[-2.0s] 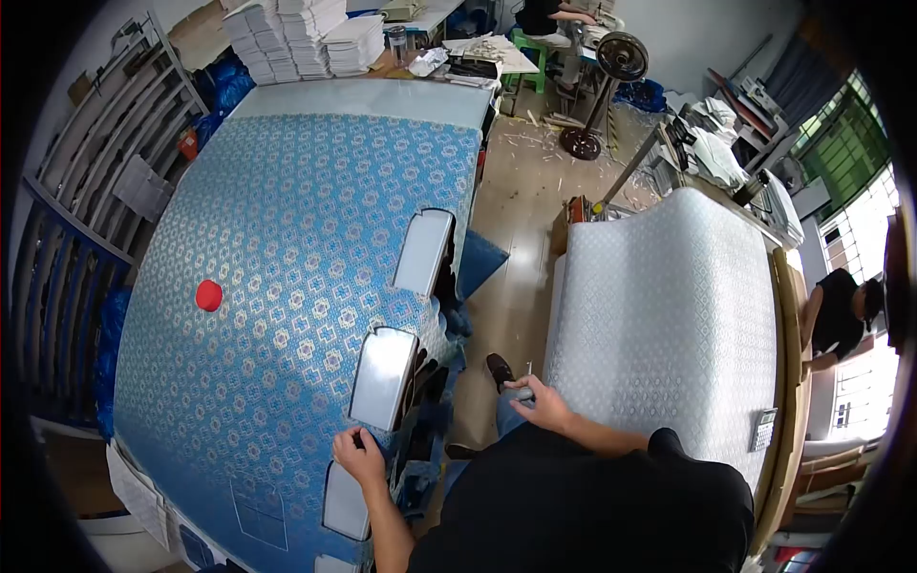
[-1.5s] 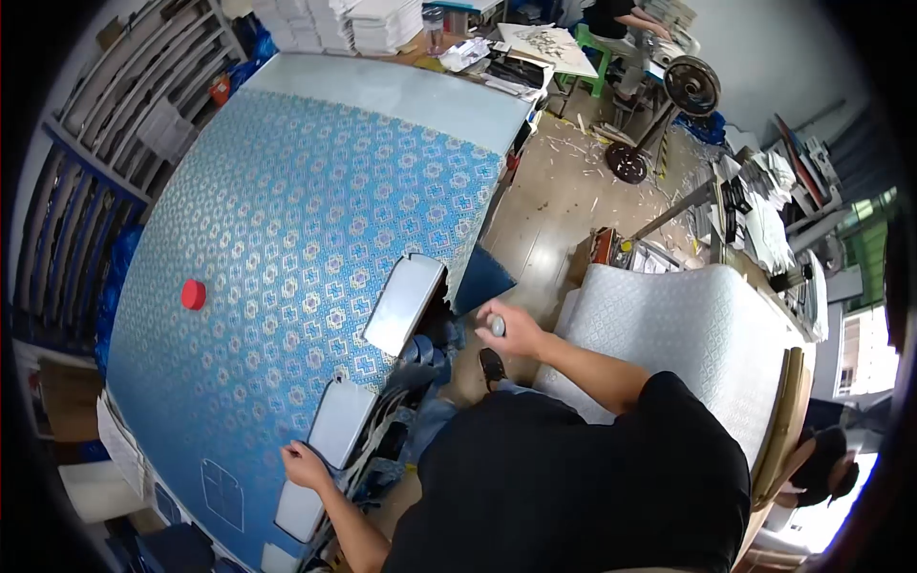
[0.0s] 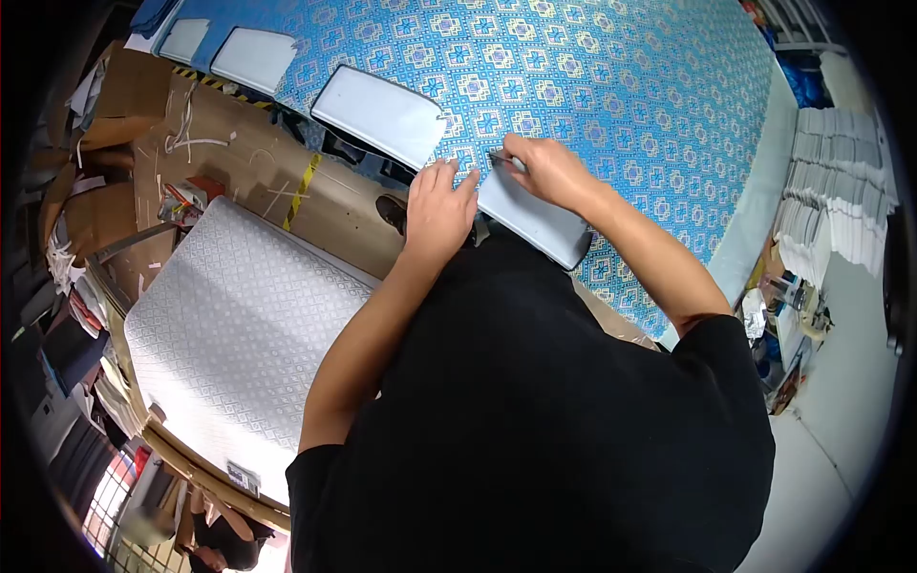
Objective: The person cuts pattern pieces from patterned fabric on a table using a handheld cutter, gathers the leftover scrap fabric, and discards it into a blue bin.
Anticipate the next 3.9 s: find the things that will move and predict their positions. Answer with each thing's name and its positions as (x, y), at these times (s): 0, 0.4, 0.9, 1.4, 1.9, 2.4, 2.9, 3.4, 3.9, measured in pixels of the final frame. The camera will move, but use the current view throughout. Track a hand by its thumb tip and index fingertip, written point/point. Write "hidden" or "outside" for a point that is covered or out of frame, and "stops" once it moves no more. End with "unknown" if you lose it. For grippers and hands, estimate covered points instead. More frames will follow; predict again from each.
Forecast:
handheld metal cutter: (504, 158) (463, 131) (420, 83) (360, 61) (345, 52) (317, 48) (312, 33) (343, 30) (252, 20)
blue patterned scrap fabric with black backing: (423, 179) (446, 182) (349, 162) (332, 149) (336, 150) (335, 140) (322, 128) (182, 169) (225, 97)
left hand: (473, 192)/(477, 169) (463, 176)/(447, 151) (298, 144)/(299, 142) (287, 92)/(266, 101) (285, 91)/(270, 102) (292, 90)/(273, 97) (276, 122)/(268, 122) (104, 164)/(113, 160) (165, 60)/(168, 61)
right hand: (508, 169)/(507, 156) (456, 141)/(459, 127) (402, 88)/(411, 77) (349, 71)/(357, 60) (341, 63)/(343, 52) (312, 56)/(316, 46) (299, 40)/(309, 33) (329, 32)/(335, 30) (239, 29)/(250, 20)

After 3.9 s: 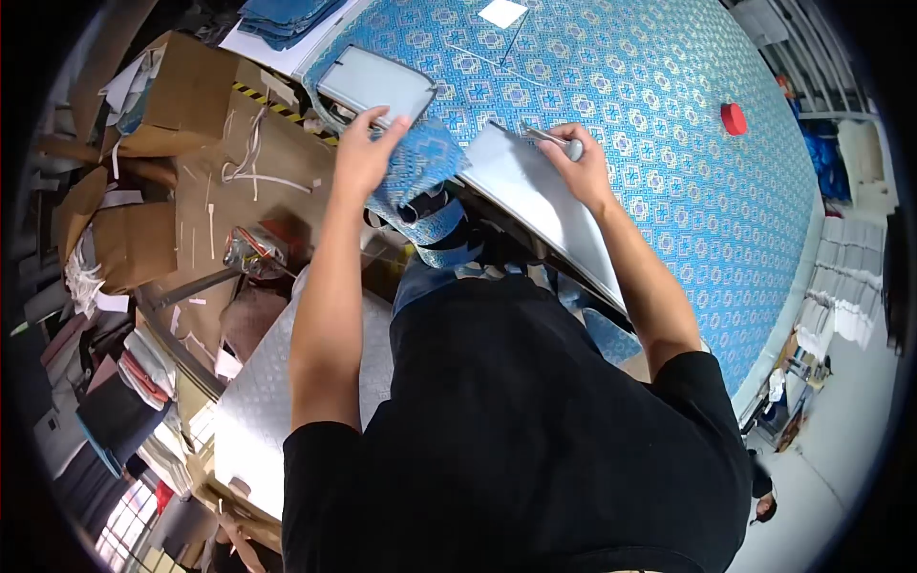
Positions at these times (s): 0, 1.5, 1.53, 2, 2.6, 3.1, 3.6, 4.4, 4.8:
handheld metal cutter: (560, 143) (441, 64) (439, 61) (364, 35) (357, 35) (340, 27) (430, 10) (514, 55) (514, 55)
blue patterned scrap fabric with black backing: (421, 179) (349, 149) (339, 148) (328, 104) (331, 96) (331, 98) (275, 171) (264, 155) (267, 165)
left hand: (407, 120)/(381, 111) (321, 115)/(319, 137) (304, 112)/(306, 133) (316, 69)/(305, 71) (315, 72)/(303, 71) (312, 72)/(306, 78) (232, 158)/(238, 162) (236, 124)/(235, 132) (213, 115)/(221, 130)
right hand: (541, 144)/(549, 136) (423, 74)/(431, 67) (420, 70)/(429, 63) (353, 43)/(359, 35) (349, 41)/(356, 33) (332, 34)/(338, 26) (416, 14)/(419, 9) (458, 102)/(466, 71) (304, 225)/(313, 131)

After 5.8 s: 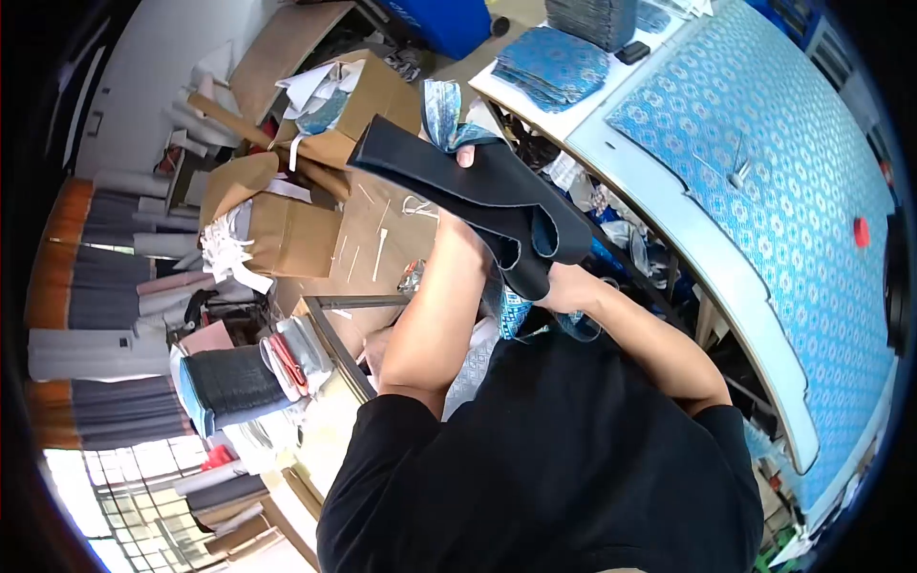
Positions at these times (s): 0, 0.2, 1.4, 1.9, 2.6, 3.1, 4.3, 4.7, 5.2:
blue patterned scrap fabric with black backing: (487, 201) (468, 188) (388, 98) (457, 37) (403, 138) (341, 67) (320, 104) (328, 51) outside
left hand: (442, 131)/(448, 138) (413, 125)/(423, 123) (435, 118)/(433, 107) (457, 148)/(466, 146) (365, 73)/(375, 88) (319, 10)/(338, 13) (320, 76)/(334, 76) (326, 39)/(337, 38) outside
right hand: (510, 299)/(500, 253) (480, 309)/(460, 238) (362, 45)/(370, 42) outside (482, 187)/(477, 183) (361, 81)/(364, 80) (330, 82)/(339, 81) (334, 51)/(339, 27) outside

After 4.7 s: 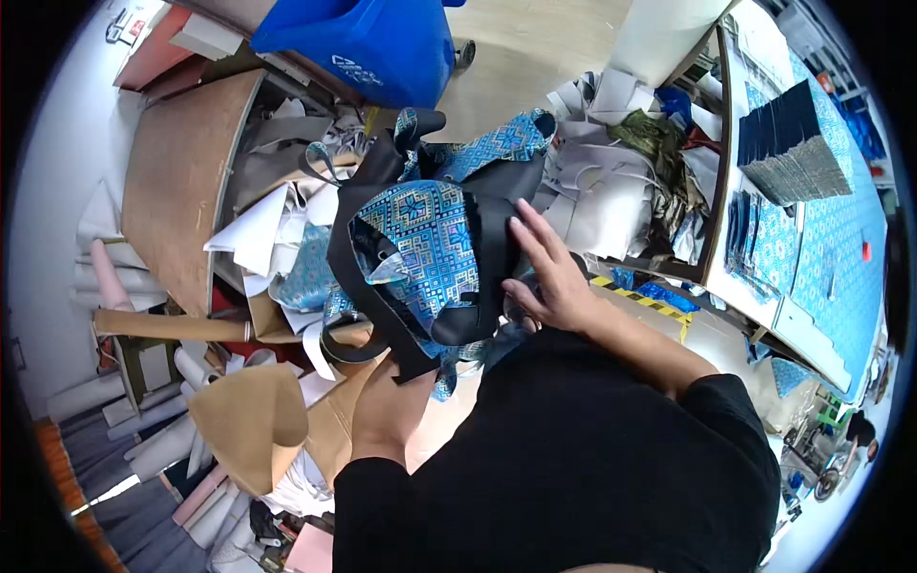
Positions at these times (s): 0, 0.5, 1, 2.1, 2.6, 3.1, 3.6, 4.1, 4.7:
blue patterned scrap fabric with black backing: (427, 251) (352, 4) outside outside outside outside outside hidden hidden
left hand: (446, 240)/(462, 224) (321, 22)/(332, 21) outside (399, 17)/(422, 7) outside/(429, 0) (285, 23)/(275, 27) outside outside (482, 90)/(469, 80)
right hand: (511, 284)/(513, 220) (484, 80)/(493, 40) (491, 35)/(497, 19) (499, 66)/(512, 61) (505, 189)/(504, 196) (539, 117)/(540, 124) (528, 134)/(528, 140) (493, 150)/(495, 159) (460, 256)/(458, 260)

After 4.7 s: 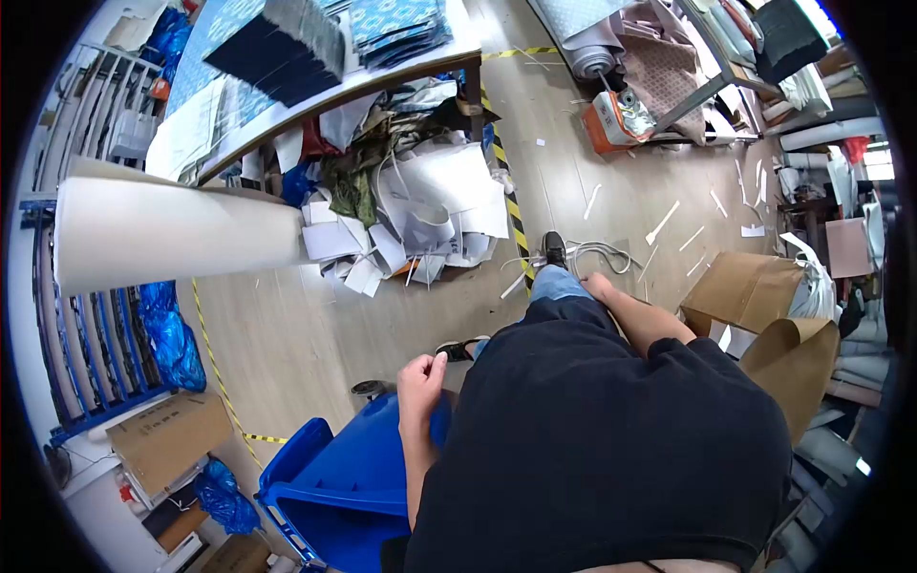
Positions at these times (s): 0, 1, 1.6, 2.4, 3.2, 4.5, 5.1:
left hand: (441, 354)/(434, 371) outside outside outside outside outside outside
right hand: (578, 284)/(580, 284) (641, 141)/(642, 149) (587, 6)/(585, 9) outside outside outside outside

